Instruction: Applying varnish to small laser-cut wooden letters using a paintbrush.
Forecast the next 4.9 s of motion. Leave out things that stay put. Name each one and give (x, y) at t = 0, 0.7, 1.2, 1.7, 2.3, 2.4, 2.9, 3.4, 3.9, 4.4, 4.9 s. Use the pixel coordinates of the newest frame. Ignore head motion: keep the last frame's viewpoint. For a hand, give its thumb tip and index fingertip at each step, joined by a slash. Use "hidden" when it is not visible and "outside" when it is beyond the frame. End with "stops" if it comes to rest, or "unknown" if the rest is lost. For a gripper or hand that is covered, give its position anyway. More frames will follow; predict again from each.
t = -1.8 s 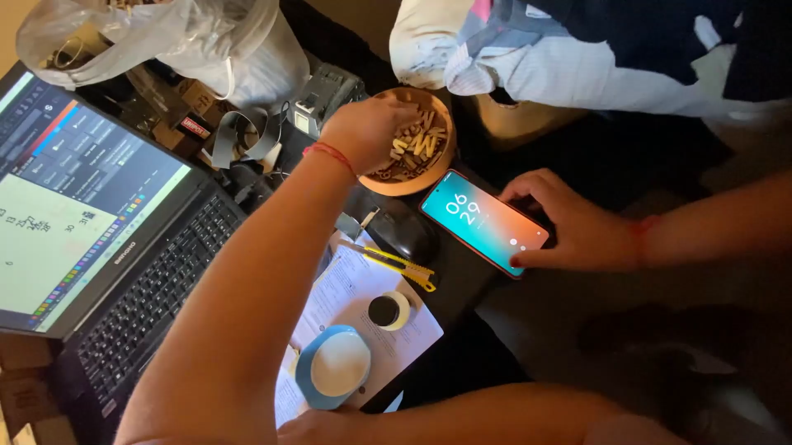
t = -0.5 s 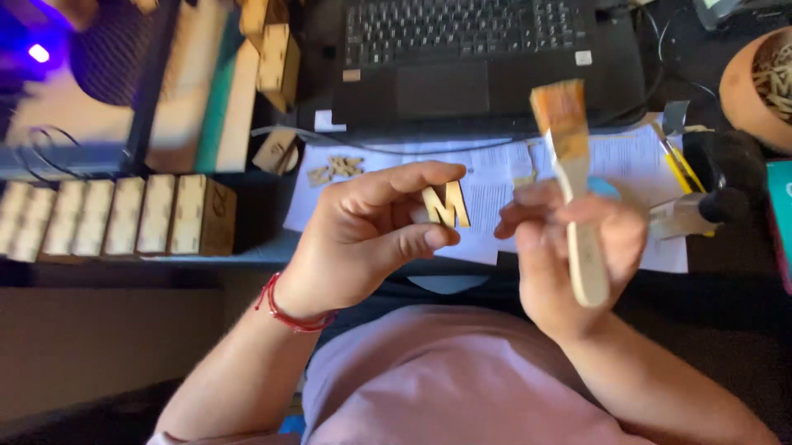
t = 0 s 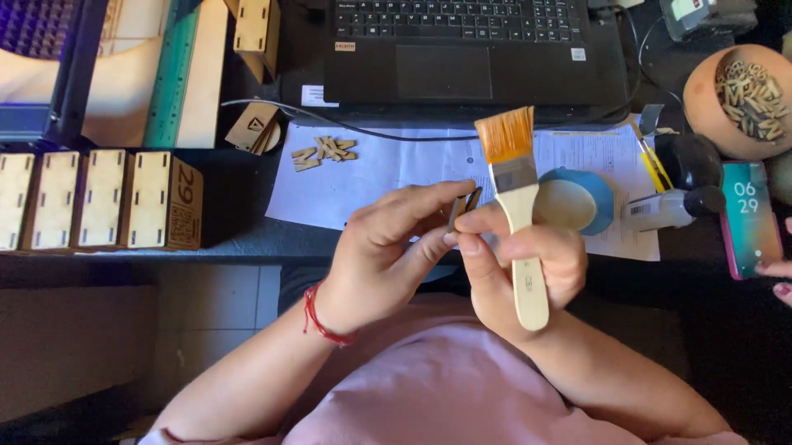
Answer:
flat paintbrush with orange bristles and wooden handle: (519, 216) (577, 270) (549, 269) (552, 270) (559, 254) (551, 251) (577, 242) (543, 217) (529, 237) (527, 229) (508, 243)
wooden letter M: (463, 208) (439, 225) (443, 242) (433, 248) (439, 259) (440, 261) (436, 262) (424, 243) (412, 238) (415, 235) (417, 242)
left hand: (457, 235)/(467, 188) (432, 247)/(441, 200) (441, 269)/(444, 217) (419, 260)/(434, 226) (423, 270)/(452, 229) (424, 269)/(452, 228) (428, 271)/(438, 248) (410, 260)/(417, 240) (396, 249)/(399, 234) (401, 252)/(404, 238) (400, 256)/(404, 243)
right hand: (472, 241)/(514, 253) (603, 296)/(584, 267) (550, 274)/(534, 262) (554, 275)/(535, 266) (572, 253)/(540, 241) (563, 249)/(533, 240) (577, 235)/(597, 247) (548, 208)/(537, 227) (538, 231)/(510, 222) (527, 228)/(505, 226) (514, 237)/(493, 238)

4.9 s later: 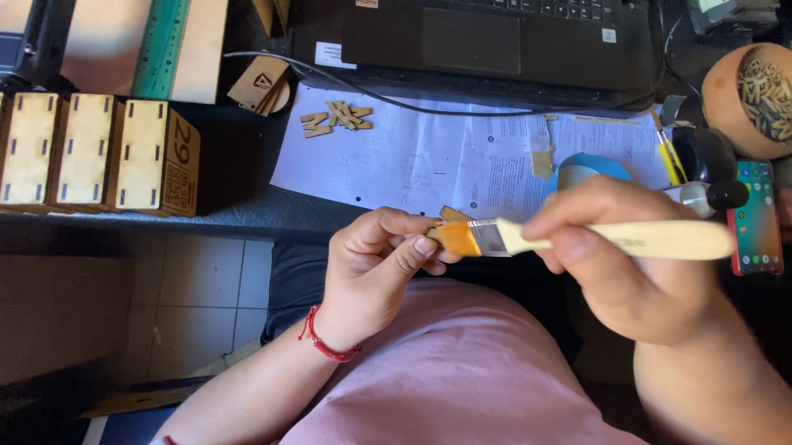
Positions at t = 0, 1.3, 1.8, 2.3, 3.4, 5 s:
flat paintbrush with orange bristles and wooden handle: (563, 236) (545, 329) (536, 347) (563, 338) (623, 195) (663, 244)
wooden letter M: (448, 230) (459, 232) (455, 237) (460, 237) (466, 266) (397, 132)
left hand: (428, 244)/(432, 231) (446, 258)/(442, 247) (443, 260)/(436, 250) (444, 258)/(440, 249) (439, 270)/(449, 256) (386, 123)/(392, 129)
right hand: (575, 230)/(542, 230) (529, 354)/(529, 319) (532, 370)/(528, 348) (546, 354)/(539, 345) (655, 179)/(609, 178) (715, 234)/(674, 234)

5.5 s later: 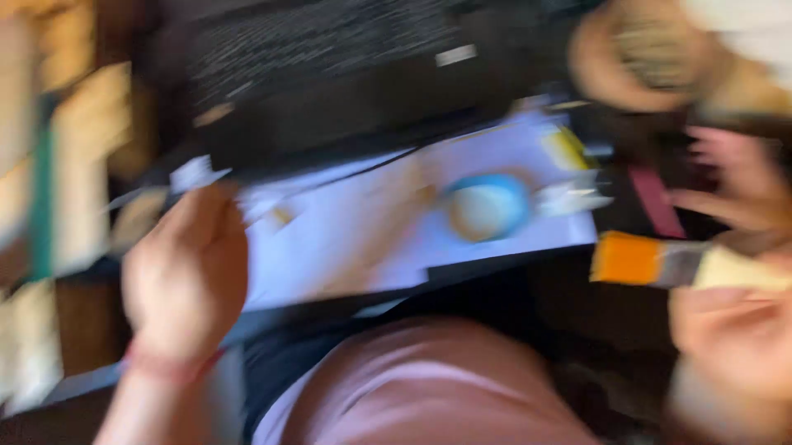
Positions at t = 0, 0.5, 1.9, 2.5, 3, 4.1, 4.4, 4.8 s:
flat paintbrush with orange bristles and wooden handle: (718, 267) (757, 398) (663, 404) (660, 438) (681, 434) (672, 419) (693, 410) (685, 404)
left hand: (225, 209)/(238, 216) (607, 57)/(622, 60) outside (633, 17)/(616, 28) (630, 30)/(618, 31) (606, 23)/(613, 19) (618, 25)/(606, 30) (639, 7)/(641, 25)
right hand: (743, 222)/(727, 185) outside (664, 203)/(688, 130) (722, 157)/(687, 137) (720, 213)/(708, 136) (725, 175)/(702, 148) (688, 213)/(699, 130) (681, 211)/(693, 130)

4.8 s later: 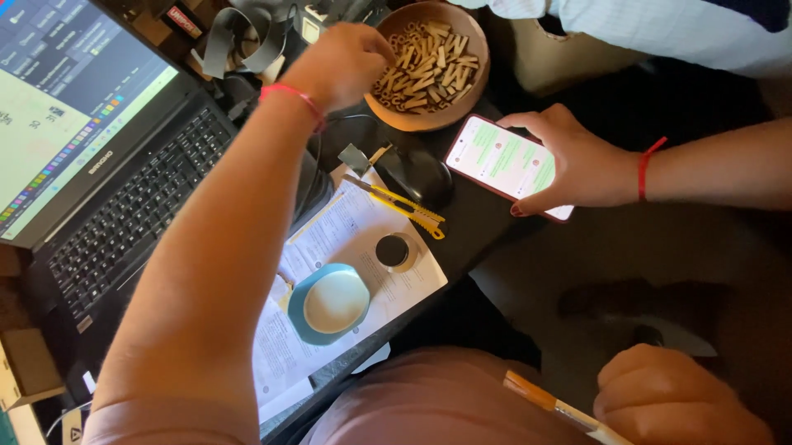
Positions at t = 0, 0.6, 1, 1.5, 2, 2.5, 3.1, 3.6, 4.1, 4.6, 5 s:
flat paintbrush with orange bristles and wooden handle: (584, 422) (588, 427) (568, 419) outside outside outside outside outside outside outside outside
wooden letter K: hidden hidden (343, 194) outside outside outside outside outside outside outside outside
left hand: (370, 59)/(395, 61) (390, 50)/(395, 45) (323, 189)/(328, 171) outside outside outside outside outside outside outside outside
right hand: (518, 214)/(500, 125) (521, 210)/(502, 125) (521, 206)/(498, 123) outside outside outside outside outside outside outside outside

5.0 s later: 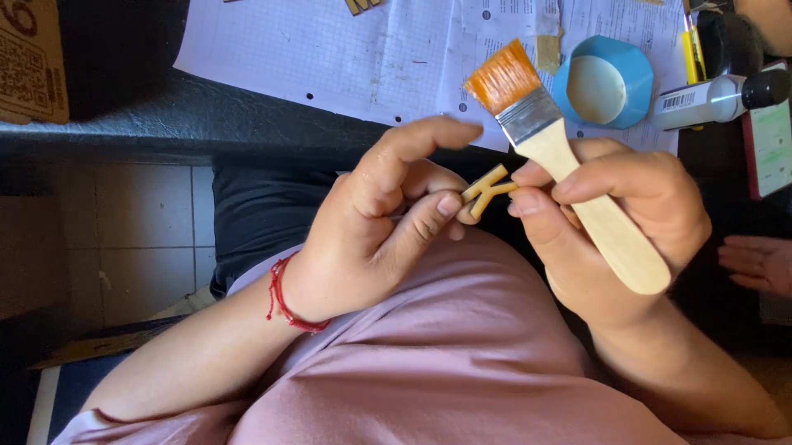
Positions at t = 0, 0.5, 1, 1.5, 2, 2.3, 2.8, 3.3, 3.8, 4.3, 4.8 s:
flat paintbrush with orange bristles and wooden handle: (563, 169) (563, 181) (549, 188) (594, 237) (622, 225) (644, 234) (613, 252) (654, 239) (622, 260) (703, 286) (651, 294)
wooden letter K: (488, 190) (488, 200) (479, 193) (485, 180) (486, 191) (479, 192) (468, 178) (477, 181) (471, 178) (443, 180) (427, 160)
left hand: (455, 198)/(466, 131) (470, 237)/(473, 178) (445, 211)/(455, 162) (444, 211)/(452, 167) (452, 220)/(456, 179) (451, 215)/(456, 178) (457, 211)/(469, 173) (453, 202)/(465, 168) (450, 204)/(459, 167) (415, 194)/(412, 161) (402, 177)/(401, 153)
right hand: (523, 191)/(571, 189) (524, 204)/(582, 205) (519, 217)/(567, 207) (610, 250)/(571, 225) (683, 233)/(622, 210) (713, 258)/(651, 215) (616, 252)/(588, 222) (673, 248)/(632, 213) (632, 262)/(602, 227) (767, 333)/(708, 303) (677, 316)/(657, 285)

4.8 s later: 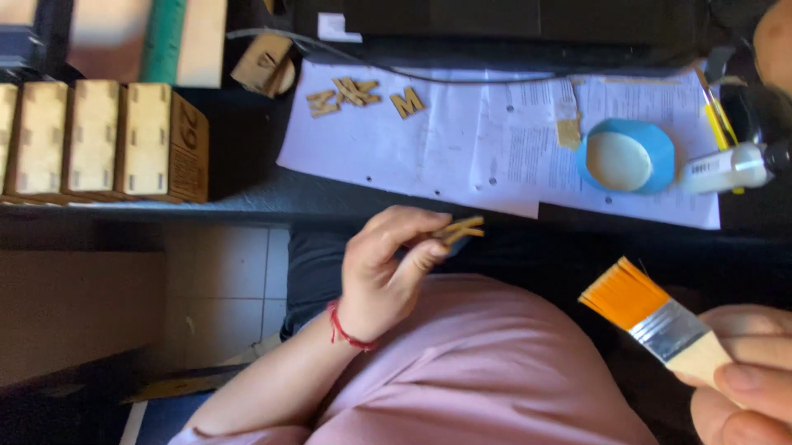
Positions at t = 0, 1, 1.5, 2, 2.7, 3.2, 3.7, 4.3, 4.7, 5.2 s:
flat paintbrush with orange bristles and wooden handle: (705, 362) outside outside outside outside (752, 231) (593, 240) (606, 237) (776, 154) (719, 140)
wooden letter K: (460, 230) (384, 132) (395, 126) stops
wooden letter M: hidden hidden hidden hidden outside (679, 172) (524, 209) (501, 222) (491, 238) (500, 243)
left hand: (439, 244)/(439, 225) (361, 143)/(361, 158) unknown
right hand: (740, 389)/(711, 353) outside outside outside outside (708, 183)/(704, 227) (542, 213)/(553, 243) (586, 205)/(557, 226) (761, 142)/(733, 142) (710, 132)/(698, 140)

